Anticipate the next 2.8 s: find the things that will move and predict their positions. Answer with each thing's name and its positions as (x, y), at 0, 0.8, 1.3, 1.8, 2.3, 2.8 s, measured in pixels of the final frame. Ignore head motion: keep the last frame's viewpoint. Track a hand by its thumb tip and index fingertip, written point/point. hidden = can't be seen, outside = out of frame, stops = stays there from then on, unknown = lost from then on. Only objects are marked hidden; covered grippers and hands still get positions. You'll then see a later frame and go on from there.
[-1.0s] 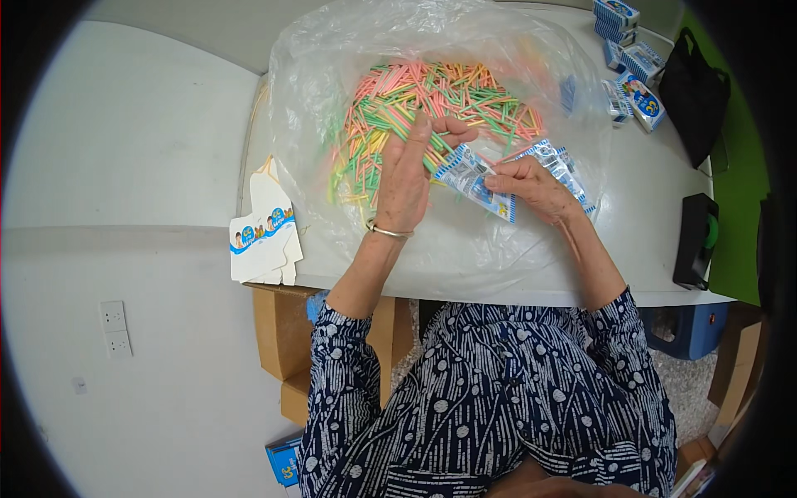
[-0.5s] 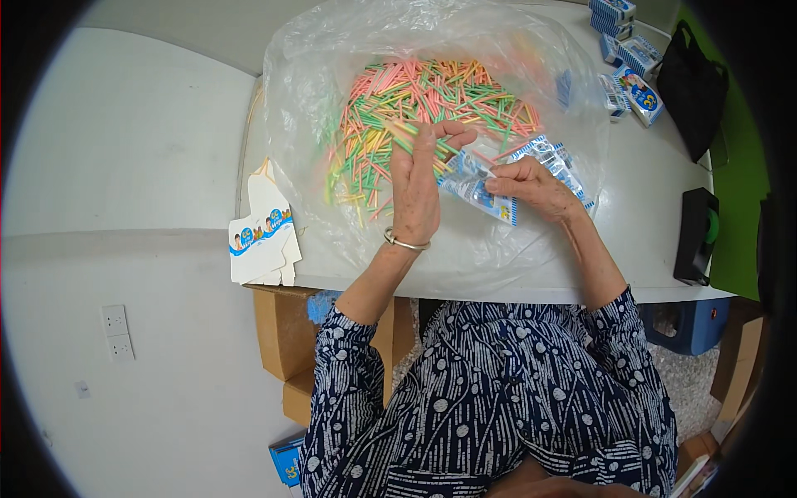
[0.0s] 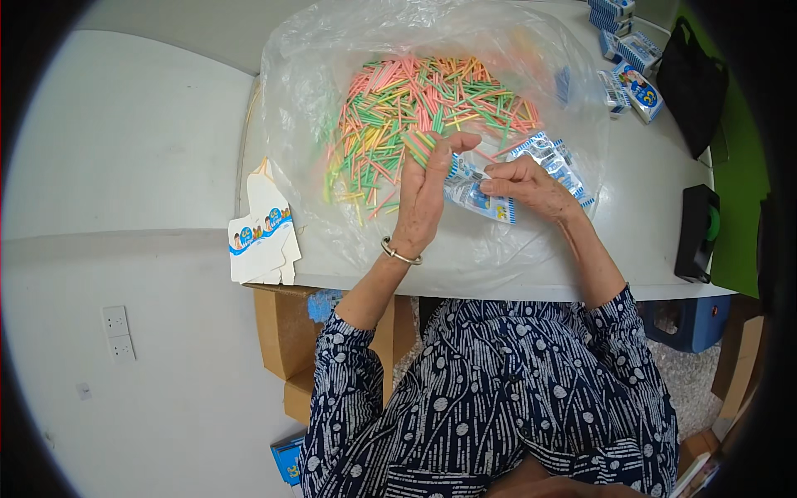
bunch of colorful candy sticks: (431, 156) (460, 194) (464, 213) (456, 229) hidden hidden
blue-striped clear plastic pouch: (478, 188) (457, 187) (460, 206) (454, 222) (431, 229) (431, 229)
blue-striped clear plastic pouch: (550, 167) (550, 167) (550, 167) (550, 167) (545, 174) (520, 180)
left hand: (441, 142)/(468, 141) (450, 177)/(442, 142) (459, 191)/(453, 161) (453, 211)/(446, 185) (485, 205)/(475, 166) (506, 174)/(498, 164)
right hand: (484, 189)/(480, 197) (468, 193)/(458, 189) (465, 214)/(469, 223) (486, 220)/(487, 204) (555, 167)/(565, 159) (523, 182)/(524, 173)

